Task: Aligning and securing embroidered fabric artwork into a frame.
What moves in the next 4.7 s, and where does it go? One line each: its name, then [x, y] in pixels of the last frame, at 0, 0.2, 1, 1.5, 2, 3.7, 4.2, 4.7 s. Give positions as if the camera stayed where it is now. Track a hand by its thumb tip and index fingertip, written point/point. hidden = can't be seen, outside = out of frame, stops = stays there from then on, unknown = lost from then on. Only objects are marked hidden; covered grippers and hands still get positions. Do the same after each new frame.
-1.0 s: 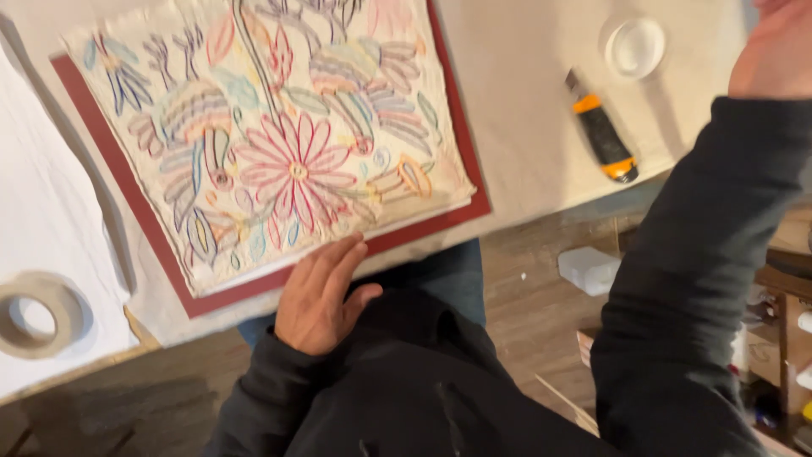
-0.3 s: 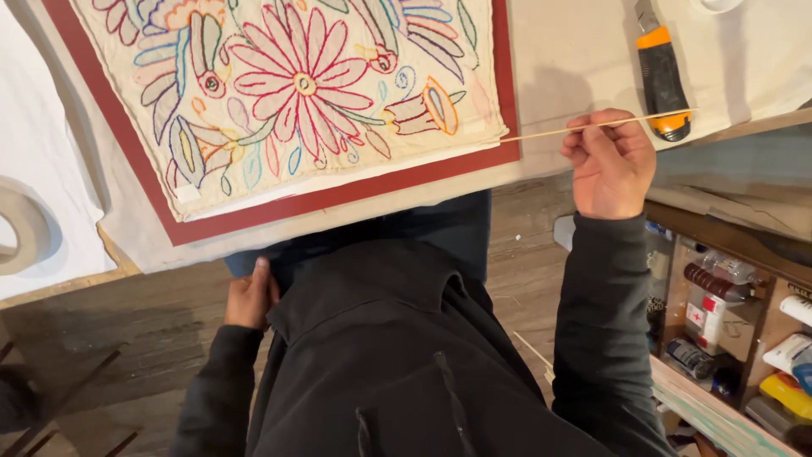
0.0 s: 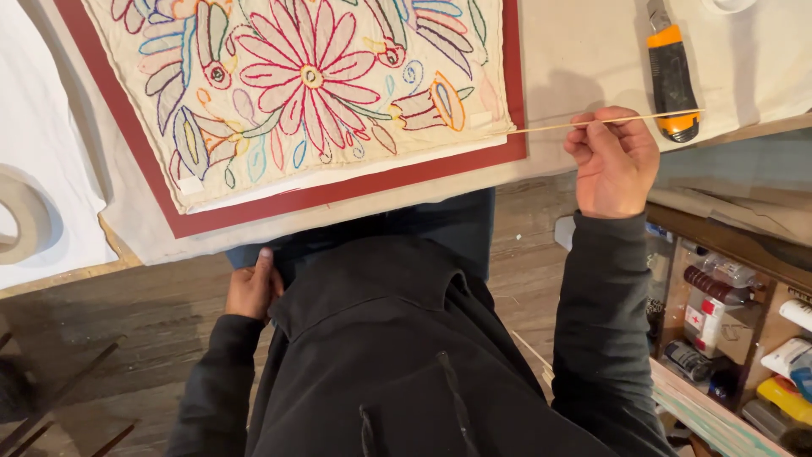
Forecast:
thin wooden skewer: [605, 121] [607, 122] [596, 117] [605, 118] [649, 132] hidden hidden hidden
right hand: [599, 125]/[603, 115] [597, 126]/[600, 116] [596, 116]/[599, 109] [613, 116]/[615, 111] [625, 130]/[641, 131] outside unknown

